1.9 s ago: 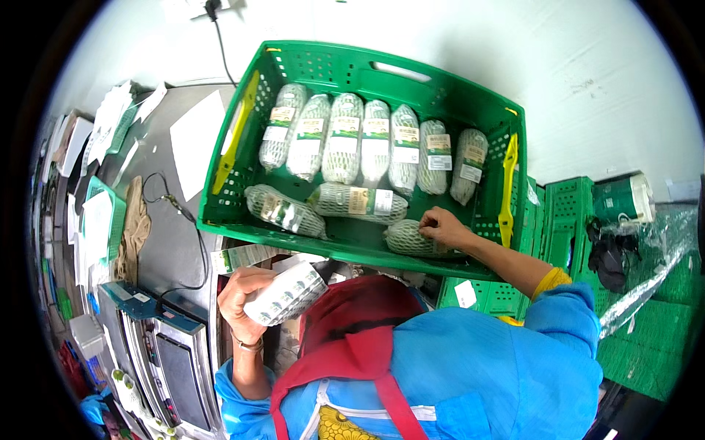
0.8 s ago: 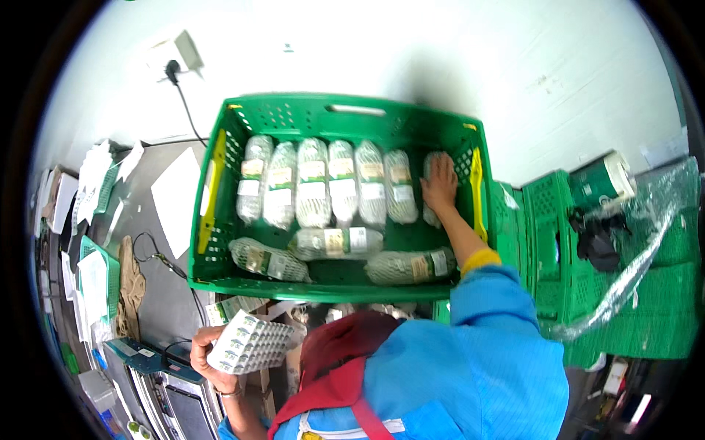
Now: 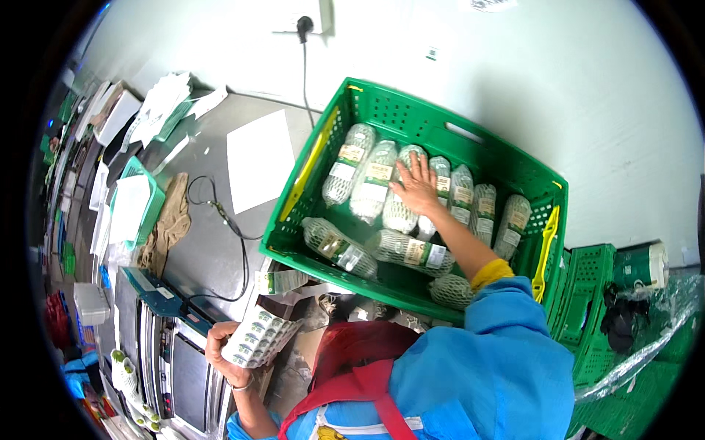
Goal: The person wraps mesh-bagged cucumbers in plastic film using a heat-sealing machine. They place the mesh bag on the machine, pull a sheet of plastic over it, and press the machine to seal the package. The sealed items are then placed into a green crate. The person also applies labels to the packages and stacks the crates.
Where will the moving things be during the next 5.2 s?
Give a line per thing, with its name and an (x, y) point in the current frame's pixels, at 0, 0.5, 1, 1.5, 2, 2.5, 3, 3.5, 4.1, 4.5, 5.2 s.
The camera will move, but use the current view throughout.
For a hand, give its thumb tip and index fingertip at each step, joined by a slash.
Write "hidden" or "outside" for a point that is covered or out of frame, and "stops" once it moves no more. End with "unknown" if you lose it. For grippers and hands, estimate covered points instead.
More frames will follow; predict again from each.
sheet of small stickers: (260, 335) (245, 336) (254, 332) (270, 345) (261, 352) (209, 224) (255, 161) stops
pair of mesh-sleeved cucumbers: hidden hidden hidden hidden hidden hidden hidden hidden (126, 380) (126, 370) (140, 345)
left hand: (246, 336)/(235, 329) (233, 335)/(222, 332) (235, 330)/(227, 325) (252, 341)/(240, 338) (237, 348)/(229, 345) (174, 208)/(175, 200) (202, 207)/(193, 195) (258, 405)/(255, 401) outside (146, 417)/(143, 410) (130, 362)/(129, 358)
right hand: (391, 182)/(400, 161) (357, 151)/(370, 132) (440, 176)/(451, 159) (385, 212)/(383, 180) (363, 250)/(356, 218) (429, 239)/(426, 214) (463, 285)/(456, 276) (292, 349)/(286, 347) (224, 387)/(225, 386) (118, 356)/(115, 344) (123, 323)/(123, 312)

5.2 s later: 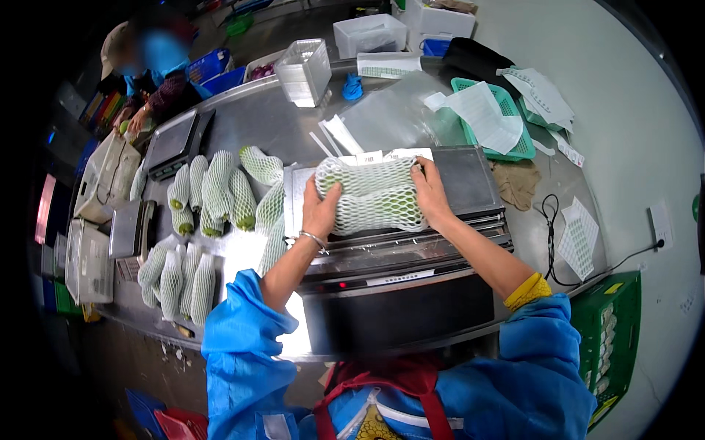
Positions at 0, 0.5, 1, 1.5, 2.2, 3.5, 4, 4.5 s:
pair of mesh-sleeved cucumbers: (372, 195) (371, 195) (371, 195) (371, 195) (378, 205) (418, 333) (436, 370) (454, 400)
clear plastic film: (397, 253) (397, 253) (392, 246) (364, 177) (378, 206) (418, 327) (436, 366) hidden
left hand: (338, 186)/(322, 175) (280, 271)/(301, 264) (320, 256)/(325, 253) (223, 193)/(224, 188) (328, 239)/(328, 177) (354, 316)/(347, 318) (424, 336)/(432, 316) (432, 341)/(444, 361)
right hand: (415, 168)/(417, 159) (477, 235)/(455, 236) (473, 236)/(460, 236) (493, 144)/(488, 134) (433, 219)/(425, 170) (492, 324)/(484, 335) (448, 343)/(438, 342) (441, 391)/(433, 339)

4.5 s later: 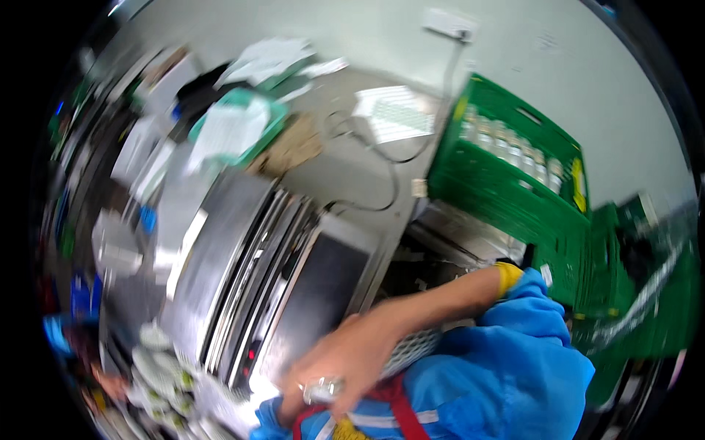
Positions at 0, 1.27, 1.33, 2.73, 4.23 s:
pair of mesh-sleeved cucumbers: (391, 357) (497, 142) (498, 137) hidden hidden
mesh-sleeved cucumber: (150, 369) (150, 369) (150, 369) (196, 279) (207, 288)
clear plastic film: hidden hidden hidden (243, 304) (204, 287)
left hand: (333, 332)/(367, 329) (309, 301)/(305, 289) (278, 341)/(271, 331) (203, 321)/(175, 280) (203, 336)/(179, 303)
right hand: (336, 381)/(288, 352) (489, 135)/(496, 139) (480, 119)/(485, 116) (298, 234)/(290, 231) (244, 238)/(204, 238)

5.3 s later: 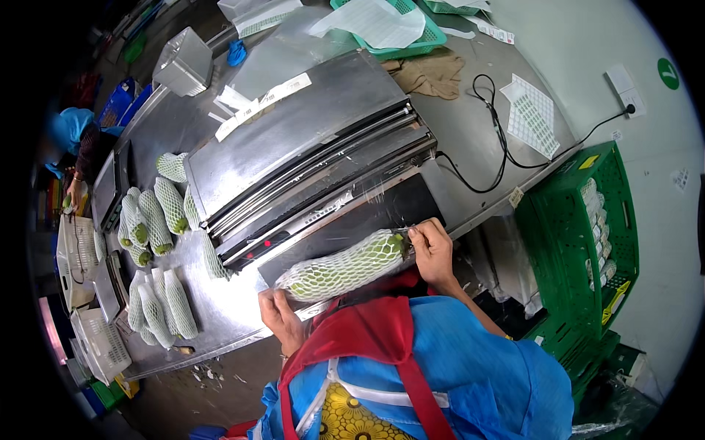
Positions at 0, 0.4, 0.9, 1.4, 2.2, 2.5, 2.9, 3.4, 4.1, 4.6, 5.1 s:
mesh-sleeved cucumber: (344, 267) (371, 258) (389, 278) (352, 323) (318, 323) (292, 314) (275, 313) (287, 312) (294, 292) (265, 310) (257, 318)
clear plastic film: (347, 258) (364, 247) (368, 271) hidden hidden hidden hidden hidden hidden hidden hidden
left hand: (277, 292)/(284, 298) (281, 256)/(284, 266) (303, 259)/(306, 268) (290, 295)/(309, 291) (284, 308)/(303, 295) (303, 327)/(310, 278) (313, 306)/(329, 283) (315, 297)/(338, 282) (315, 266)/(328, 247) (306, 284)/(311, 261) (294, 287)/(306, 266)
right hand: (415, 229)/(418, 236) (435, 232)/(434, 243) (411, 260)/(411, 265) (348, 260)/(328, 293) (355, 231)/(332, 278) (341, 210)/(310, 251) (318, 208)/(295, 261) (317, 207)/(301, 258) (324, 225)/(306, 187) (305, 249)/(286, 224) (280, 249)/(269, 243)

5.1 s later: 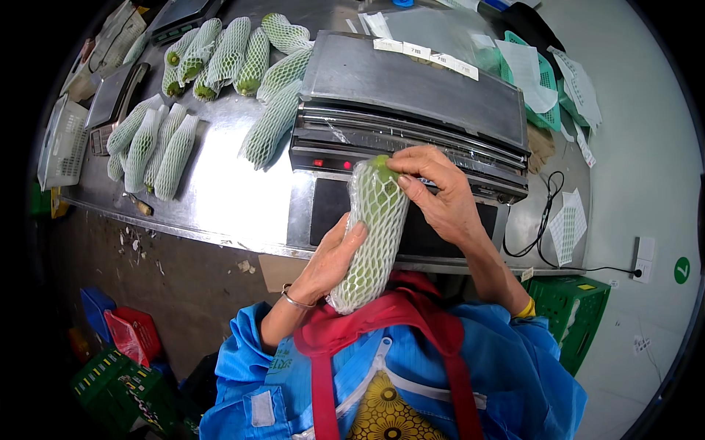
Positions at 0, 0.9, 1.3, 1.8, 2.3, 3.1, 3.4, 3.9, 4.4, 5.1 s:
mesh-sleeved cucumber: (370, 233) (435, 215) (509, 282) (555, 357) (535, 342) (539, 336) (542, 339) hidden hidden hidden
mesh-sleeved cucumber: (271, 126) (271, 126) hidden hidden hidden hidden hidden hidden (285, 114) (396, 55)
left hand: (363, 223)/(374, 212) (426, 205)/(432, 191) (512, 265)/(503, 274) (549, 334)/(546, 328) (534, 317)/(530, 308) (506, 293)/(500, 282) (494, 288)/(485, 274) (465, 279)/(459, 264) (279, 147)/(262, 117) (356, 83)/(373, 47)
right hand: (402, 181)/(394, 167) (478, 180)/(479, 156) (548, 284)/(548, 265) (572, 357)/(571, 351) (557, 340)/(549, 342) (552, 338)/(547, 343) (553, 336)/(550, 341) (550, 347)/(557, 345) (578, 240)/(582, 233) (520, 171)/(519, 164)

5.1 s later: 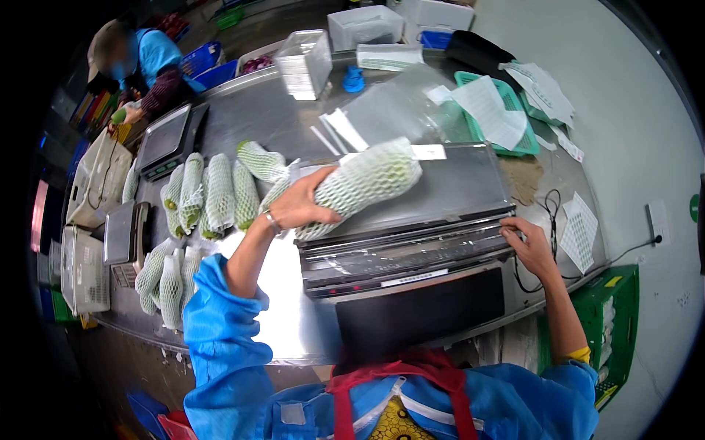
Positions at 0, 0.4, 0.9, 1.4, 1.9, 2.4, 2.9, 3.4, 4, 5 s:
mesh-sleeved cucumber: (361, 185) (398, 202) (398, 202) (391, 208) (422, 298) (422, 326) (439, 323) (411, 392) (562, 345) hidden
clear plastic film: (402, 253) (402, 253) (395, 246) (390, 207) (421, 282) (419, 320) (434, 319) hidden hidden hidden
left hand: (338, 221)/(341, 172) (317, 242)/(328, 213) (311, 247)/(310, 250) (320, 220)/(344, 185) (357, 301)/(367, 305) (357, 346)/(357, 340) (401, 291)/(395, 291) (434, 395)/(429, 417) (572, 308)/(572, 301) (257, 240)/(239, 231)
right hand: (508, 233)/(506, 224) (501, 239)/(488, 234) (493, 210)/(488, 211) (461, 208)/(442, 177) (480, 265)/(471, 287) (483, 298)/(471, 300) (492, 317)/(484, 325) (415, 362)/(397, 357) (564, 363)/(558, 348) (583, 267)/(580, 262)

